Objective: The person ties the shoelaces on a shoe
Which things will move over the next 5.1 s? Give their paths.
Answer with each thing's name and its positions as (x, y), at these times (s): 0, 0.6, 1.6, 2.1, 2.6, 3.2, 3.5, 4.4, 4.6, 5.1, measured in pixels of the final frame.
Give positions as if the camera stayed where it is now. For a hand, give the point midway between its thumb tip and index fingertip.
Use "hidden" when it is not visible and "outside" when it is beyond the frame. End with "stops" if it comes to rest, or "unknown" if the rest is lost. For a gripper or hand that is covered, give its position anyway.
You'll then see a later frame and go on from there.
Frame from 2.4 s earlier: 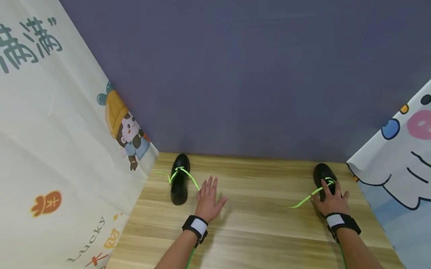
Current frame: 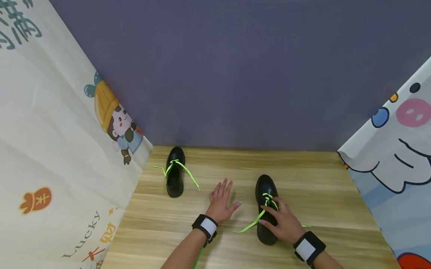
black leather shoe: (267, 209) (257, 215) stops
neon green shoelace: (267, 201) (258, 206) (258, 207) (258, 207) (258, 207) (259, 207) (260, 205) (259, 200) stops
left hand: (238, 193) (246, 201) (255, 216) (242, 208) (236, 203) (246, 194) (250, 189) (256, 192) (258, 193) (261, 197)
right hand: (263, 216) (256, 218) (268, 218) (279, 214) (290, 213) (285, 201) (279, 197) (268, 199) (265, 199) (267, 191)

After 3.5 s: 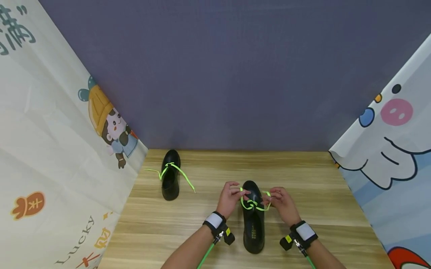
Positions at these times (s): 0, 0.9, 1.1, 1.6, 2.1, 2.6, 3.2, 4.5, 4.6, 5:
left hand: (245, 189) (251, 192) (252, 193) (255, 197) (257, 197) (254, 195) (255, 197) (257, 198) stops
right hand: (273, 196) (263, 198) (259, 199) (261, 190) (259, 193) (259, 195) (260, 194) (263, 205) (263, 204) (267, 200)

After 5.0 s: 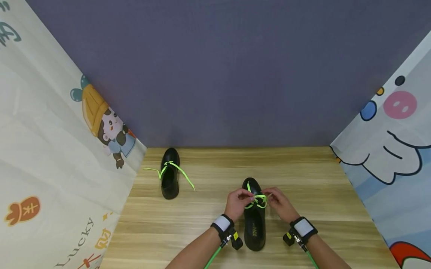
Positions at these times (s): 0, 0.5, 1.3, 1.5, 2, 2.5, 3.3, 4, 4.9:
left hand: (256, 198) (257, 199) (238, 196) (231, 197) (227, 203) (237, 195) (256, 195) (248, 190) (256, 194)
right hand: (267, 198) (264, 207) (282, 203) (290, 204) (312, 212) (295, 206) (265, 193) (273, 191) (259, 193)

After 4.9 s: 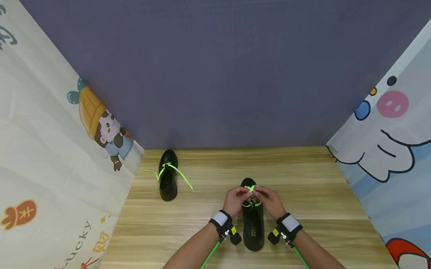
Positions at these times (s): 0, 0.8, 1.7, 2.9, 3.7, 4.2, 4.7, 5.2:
neon green shoelace: (251, 196) (252, 199) (252, 198) (253, 199) (252, 204) stops
left hand: (254, 194) (253, 192) (254, 192) (251, 193) (226, 207) (237, 203) (246, 206) (246, 203)
right hand: (257, 192) (256, 194) (257, 198) (263, 203) (302, 211) (278, 205) (261, 212) (259, 217)

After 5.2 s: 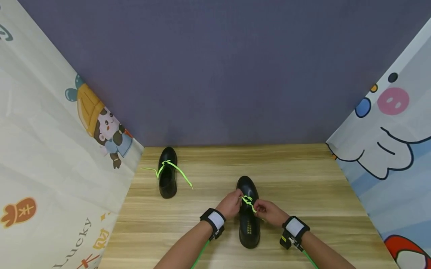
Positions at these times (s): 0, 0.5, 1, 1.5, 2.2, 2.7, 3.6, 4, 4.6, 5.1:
left hand: (245, 201) (244, 204) (241, 206) (239, 208) (240, 193) (246, 191) (247, 196) stops
right hand: (257, 215) (261, 210) (263, 209) (266, 214) (259, 197) (254, 192) (252, 194) (251, 194) (247, 195) (248, 197)

